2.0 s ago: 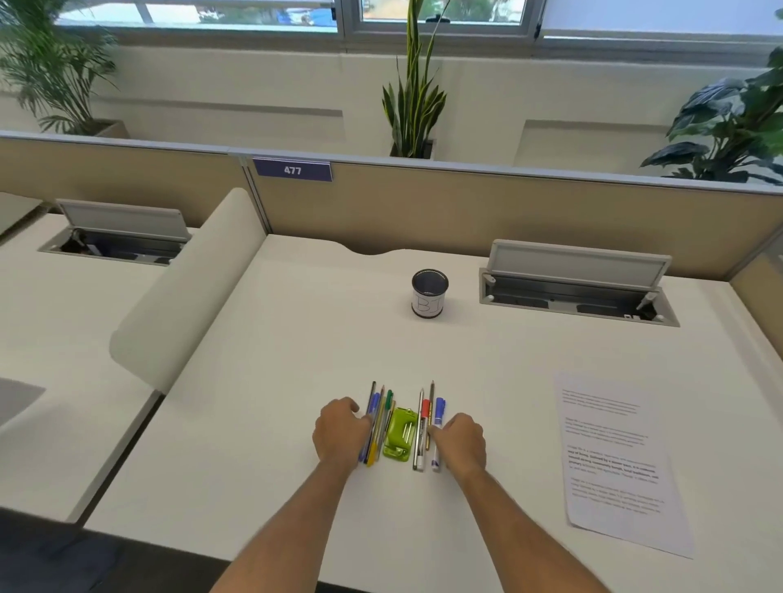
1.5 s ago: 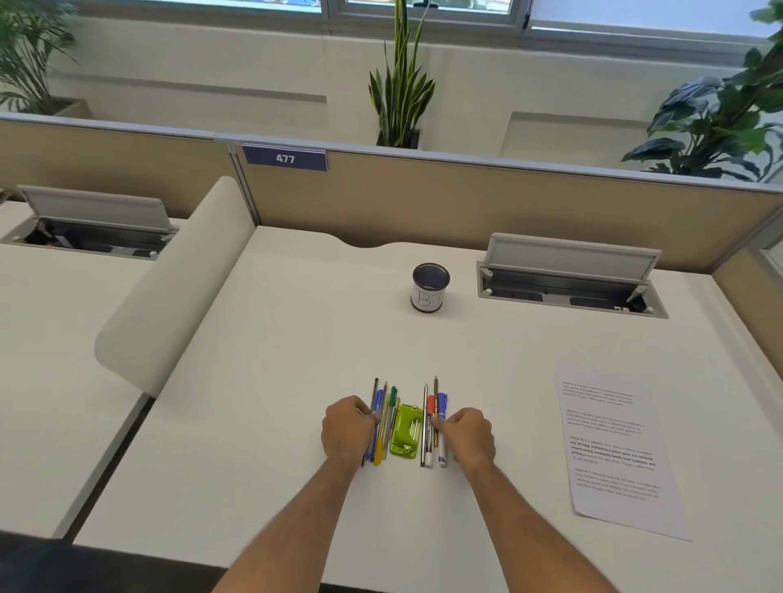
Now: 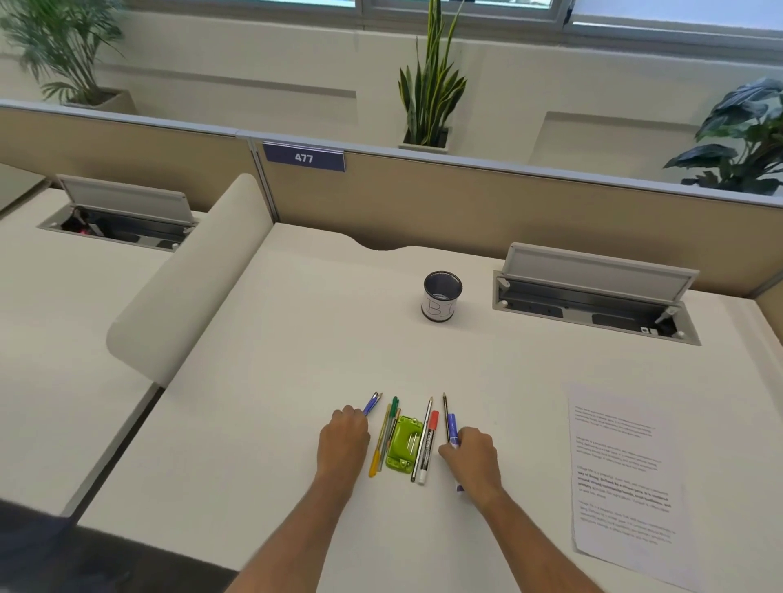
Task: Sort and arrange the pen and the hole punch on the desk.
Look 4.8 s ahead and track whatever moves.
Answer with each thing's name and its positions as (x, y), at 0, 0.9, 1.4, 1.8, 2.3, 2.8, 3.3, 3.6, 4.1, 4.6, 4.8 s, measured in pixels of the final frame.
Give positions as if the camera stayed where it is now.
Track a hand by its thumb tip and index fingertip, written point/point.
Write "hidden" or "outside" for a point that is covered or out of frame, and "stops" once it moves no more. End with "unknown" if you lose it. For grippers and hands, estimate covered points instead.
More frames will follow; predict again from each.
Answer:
blue pen and silver pencil: (368, 407) (303, 427) (230, 409) (237, 405) stops
blue-capped marker and pencil: (451, 434) (359, 435) (254, 412) (244, 412) (248, 404) stops
green and yellow pens: (384, 437) (384, 437) (384, 437) (384, 437) (384, 437) (384, 437) (384, 437) (385, 436) (387, 411) (382, 403) (365, 407)
red-capped marker: (427, 446) (427, 446) (427, 446) (427, 446) (427, 446) (427, 446) (427, 446) (427, 444) (434, 430) (440, 446) (418, 439)
grey striped pencil: (421, 440) (421, 440) (421, 440) (421, 440) (421, 440) (421, 440) (421, 440) (422, 439) (428, 416) (435, 434) (414, 422)
left hand: (351, 419)/(361, 416) (302, 422)/(304, 431) (232, 403)/(232, 409) (237, 399)/(238, 402) (240, 398)/(229, 401) (246, 413)/(240, 415) (376, 442)/(370, 442) (386, 436)/(377, 437) (368, 422)/(373, 420) (360, 416)/(365, 417) (353, 424)/(351, 426)
right hand: (451, 450)/(457, 458) (355, 435)/(362, 443) (243, 408)/(253, 413) (236, 408)/(244, 413) (239, 400)/(256, 406) (312, 438)/(314, 446) (429, 455)/(428, 456) (422, 448)/(428, 451) (434, 451)/(436, 446) (427, 447)/(441, 455) (404, 436)/(408, 444)

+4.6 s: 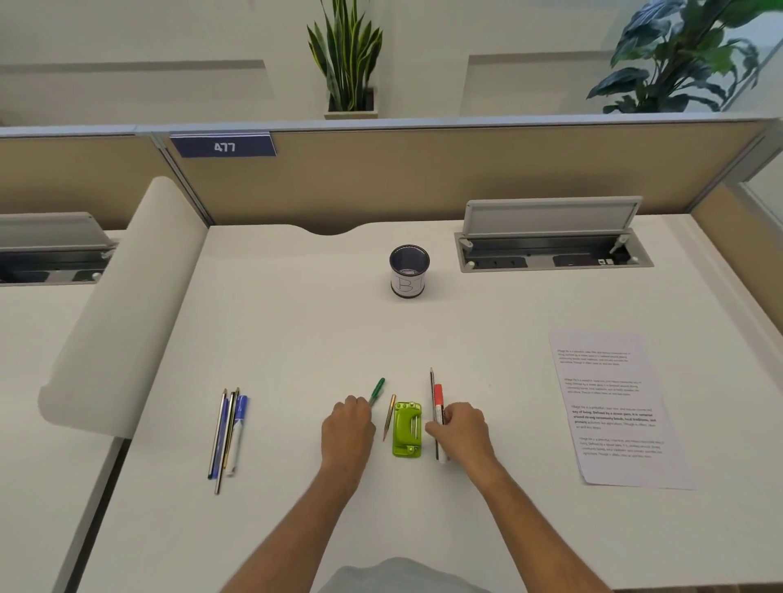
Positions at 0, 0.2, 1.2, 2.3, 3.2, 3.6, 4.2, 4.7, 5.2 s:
green and yellow pens: (374, 395) (358, 403) (210, 438) (210, 439) (210, 439) (210, 439) (210, 431) (213, 429) (212, 436)
red-capped marker: (439, 419) (417, 419) (287, 436) (299, 414) (299, 414) (316, 421) (275, 427) (265, 423) (255, 420)
grey striped pencil: (434, 412) (412, 406) (242, 435) stops
short wooden pencil: (389, 417) (389, 417) (389, 417) (383, 417) (325, 419) (306, 431) (259, 431) (256, 423) (261, 422)
left hand: (356, 414)/(362, 414) (351, 424)/(349, 427) (207, 439)/(202, 445) (298, 438)/(298, 437) (317, 434)/(315, 438) (290, 443)/(291, 455) (204, 440)/(192, 424) (207, 436)/(206, 426) (213, 435)/(208, 423)
right hand: (430, 428)/(447, 433) (407, 424)/(413, 431) (236, 452)/(244, 451) (373, 444)/(369, 452) (397, 447)/(393, 446) (301, 444)/(303, 449) (264, 429)/(253, 435) (262, 423)/(248, 429) (278, 424)/(274, 423)

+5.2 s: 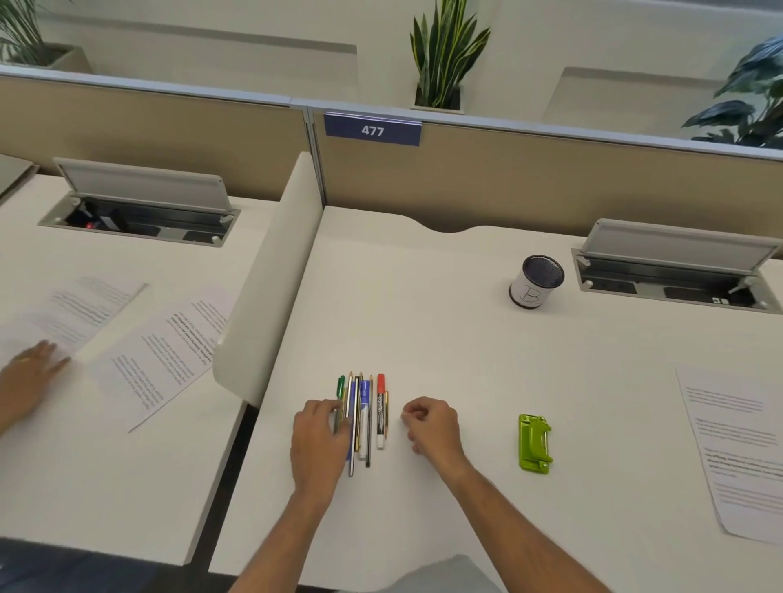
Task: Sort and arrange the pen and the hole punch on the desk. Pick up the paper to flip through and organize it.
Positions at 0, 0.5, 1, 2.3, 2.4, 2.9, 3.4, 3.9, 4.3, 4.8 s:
green hole punch: (535, 443) (535, 443) (540, 444) (635, 449) (634, 449) (631, 453) stops
printed paper sheets: (739, 452) (739, 452) (739, 452) (739, 452) (739, 452) (739, 452) (724, 455) (723, 457) (747, 462) outside
left hand: (348, 418)/(342, 405) (413, 434)/(415, 420) (544, 481)/(546, 402) (663, 483)/(635, 427) (664, 484)/(635, 428) (667, 495)/(631, 413) (753, 543)/(705, 457) (757, 550)/(707, 457) (766, 533)/(714, 445) outside/(775, 404)
right hand: (410, 417)/(405, 416) (482, 457)/(478, 453) (585, 489)/(588, 476) (709, 539)/(712, 531) (713, 541)/(715, 532) (723, 535)/(724, 525) outside outside outside outside

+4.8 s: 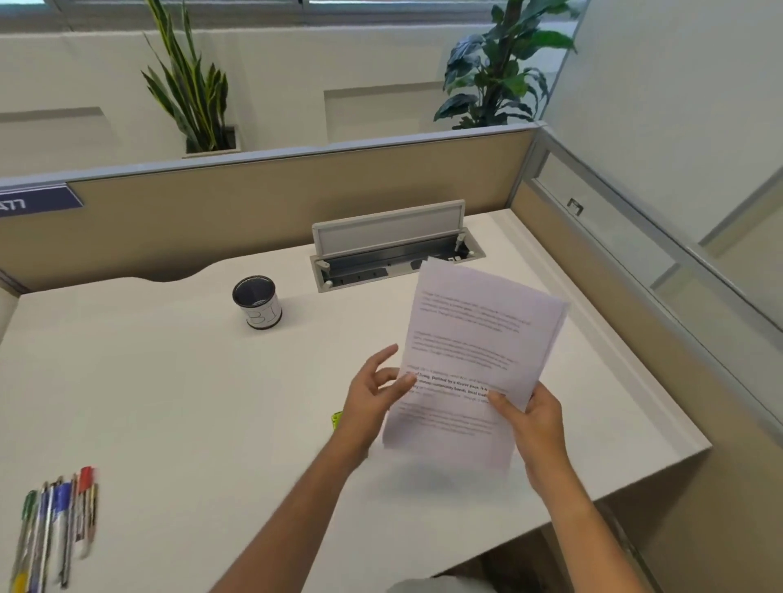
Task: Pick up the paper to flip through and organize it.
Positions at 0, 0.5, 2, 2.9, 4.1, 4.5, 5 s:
printed paper sheets: (471, 363) (481, 354) (505, 404) (490, 394) (504, 358) (482, 363) (478, 397)
left hand: (416, 372)/(400, 349) (444, 367)/(441, 349) (449, 387)/(451, 386) (451, 409)/(444, 401) (491, 354)/(454, 308) (465, 374)/(456, 385) (458, 412)/(463, 405)
right hand: (491, 392)/(499, 372) (500, 381)/(511, 363) (566, 389)/(558, 387) (529, 419)/(538, 406) (555, 365)/(556, 354) (524, 378)/(525, 370) (513, 414)/(509, 406)

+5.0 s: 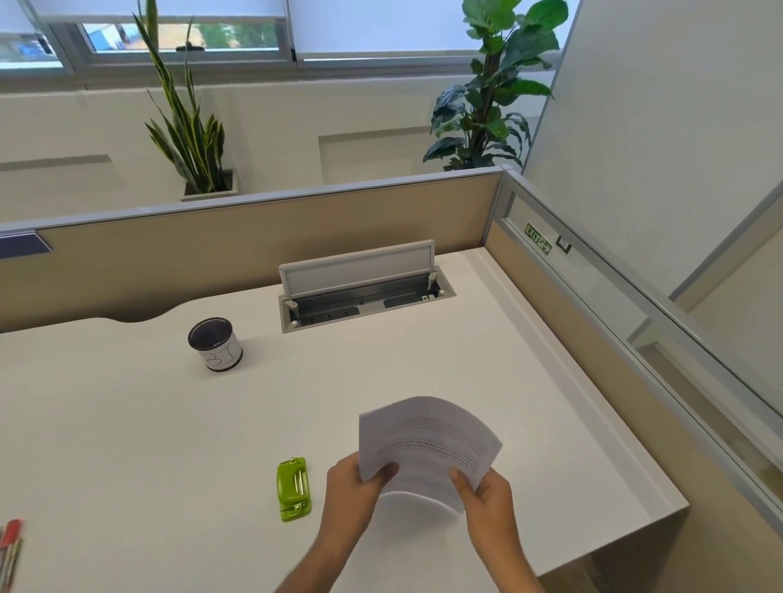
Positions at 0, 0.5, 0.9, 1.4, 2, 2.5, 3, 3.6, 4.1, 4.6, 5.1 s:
green hole punch: (294, 489) (294, 489) (294, 489) (294, 489) (294, 489) (294, 489) (294, 489) (294, 489) (294, 489) (239, 475) (248, 474)
printed paper sheets: (426, 447) (452, 454) (448, 439) (435, 462) (428, 449) (436, 470) (420, 442) (420, 436) (387, 458) (358, 463) (356, 462)
left hand: (395, 465)/(397, 459) (385, 442)/(391, 447) (382, 409)/(385, 401) (375, 471)/(374, 462) (369, 440)/(369, 440) (408, 404)/(410, 395) (399, 406)/(403, 386) (385, 445)/(386, 432) (280, 480)/(264, 474) (284, 479)/(271, 473) (284, 480)/(272, 475)
right hand: (454, 469)/(449, 459) (486, 463)/(519, 405) (506, 437)/(498, 430) (474, 475)/(481, 458) (507, 455)/(510, 435) (466, 459)/(457, 418) (466, 445)/(451, 428) (456, 455)/(450, 442) (421, 461)/(413, 453) (392, 461)/(383, 457) (391, 455)/(382, 452)

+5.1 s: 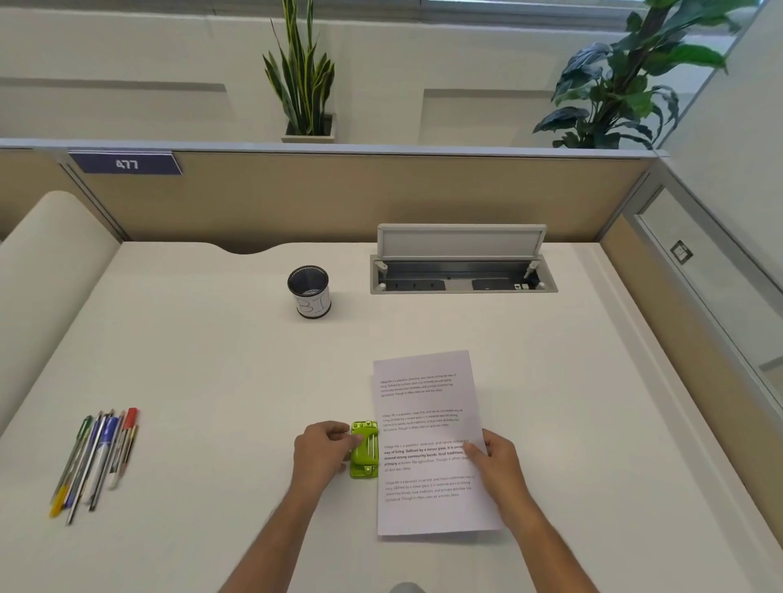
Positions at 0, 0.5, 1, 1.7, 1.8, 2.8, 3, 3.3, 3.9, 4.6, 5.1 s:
green hole punch: (365, 449) (363, 450) (363, 447) (364, 442) (364, 442) (360, 451) (365, 457) (391, 479) stops
printed paper sheets: (431, 443) (420, 441) (417, 441) (417, 441) (417, 442) (421, 447) (441, 449) (487, 419) (517, 396) (502, 509) (473, 500)
left hand: (359, 440)/(348, 432) (360, 440)/(350, 432) (360, 440)/(351, 432) (365, 445)/(350, 438) (364, 445)/(348, 440) (363, 438)/(339, 447) (366, 424)/(344, 434) (429, 424)/(413, 397) (453, 401)/(451, 390) (441, 435)/(448, 423) (426, 451)/(427, 455)
right hand: (468, 447)/(459, 441) (455, 449)/(447, 443) (451, 447)/(443, 440) (450, 446)/(443, 438) (450, 445)/(442, 439) (456, 452)/(448, 445) (475, 457)/(469, 451) (523, 440)/(518, 428) (555, 441)/(559, 427) (532, 483)/(525, 464) (535, 498)/(522, 471)

